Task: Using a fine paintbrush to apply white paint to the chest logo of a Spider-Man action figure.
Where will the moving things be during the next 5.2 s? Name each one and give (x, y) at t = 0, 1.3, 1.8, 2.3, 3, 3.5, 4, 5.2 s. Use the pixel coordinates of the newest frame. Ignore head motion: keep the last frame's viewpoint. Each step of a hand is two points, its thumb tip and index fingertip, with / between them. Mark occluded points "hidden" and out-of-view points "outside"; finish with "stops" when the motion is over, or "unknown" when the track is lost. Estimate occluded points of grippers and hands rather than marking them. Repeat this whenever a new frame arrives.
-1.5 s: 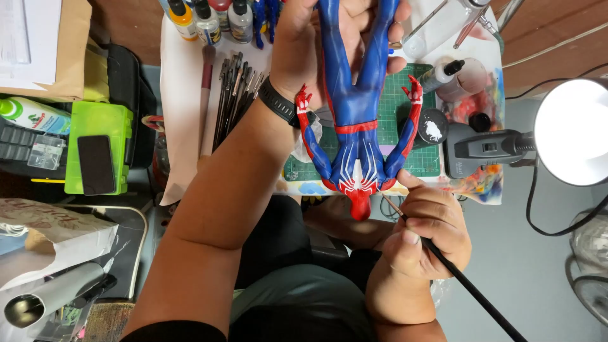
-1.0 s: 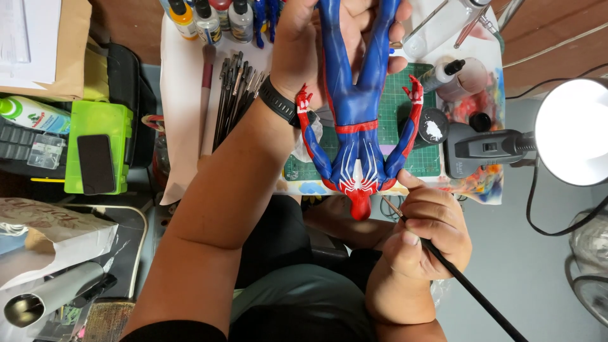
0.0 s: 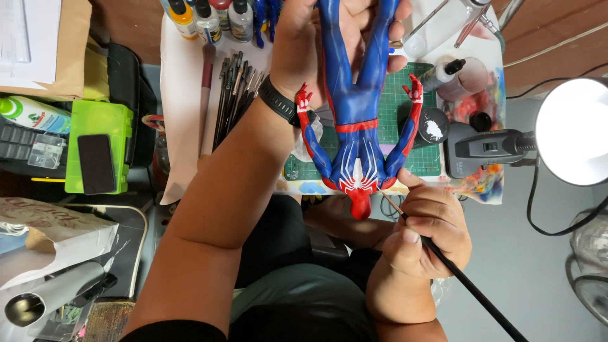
large red and blue Spider-Man figure: (355, 108) (356, 108) (356, 105) (356, 106) (363, 99) (361, 86) stops
fine black-handled paintbrush: (453, 269) (461, 268) (503, 221) (479, 181) (497, 248) (483, 250) (479, 249) (478, 245)
left hand: outside outside outside outside/(398, 1) outside outside outside outside
right hand: (409, 231)/(411, 226) (419, 232)/(420, 227) (477, 186)/(479, 183) (457, 155)/(458, 151) (468, 220)/(469, 215) (450, 212)/(457, 207) (445, 205)/(449, 201) (442, 199)/(444, 194)

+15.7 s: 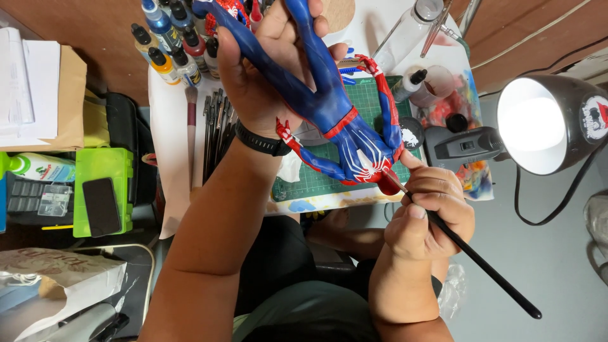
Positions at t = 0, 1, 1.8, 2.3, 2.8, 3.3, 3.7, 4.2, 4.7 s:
fine black-handled paintbrush: (462, 244) (463, 244) (460, 243) (463, 244) (460, 244) (461, 243) (459, 243) (463, 243) (493, 241)
right hand: (416, 207)/(420, 203) (415, 211)/(420, 205) (414, 210)/(416, 204) (416, 209)/(415, 208) (413, 209)/(415, 206) (414, 209)/(418, 206) (414, 207)/(416, 204) (417, 207)/(421, 204) (458, 214)/(465, 208)

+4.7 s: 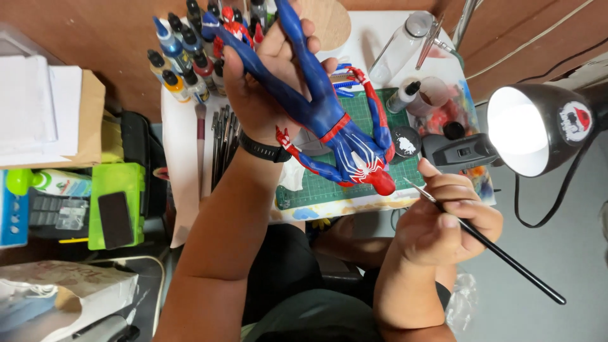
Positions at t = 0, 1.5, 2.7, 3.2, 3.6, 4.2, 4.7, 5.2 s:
fine black-handled paintbrush: (485, 241) (469, 187) (457, 240) (455, 239) stops
left hand: (226, 58)/(296, 11) (232, 45)/(297, 18) (221, 56)/(295, 15) stops
right hand: (450, 216)/(457, 211) (438, 165)/(436, 162) (417, 207)/(425, 204) (416, 207)/(423, 205) (422, 204)/(427, 199) (415, 201)/(422, 197) stops

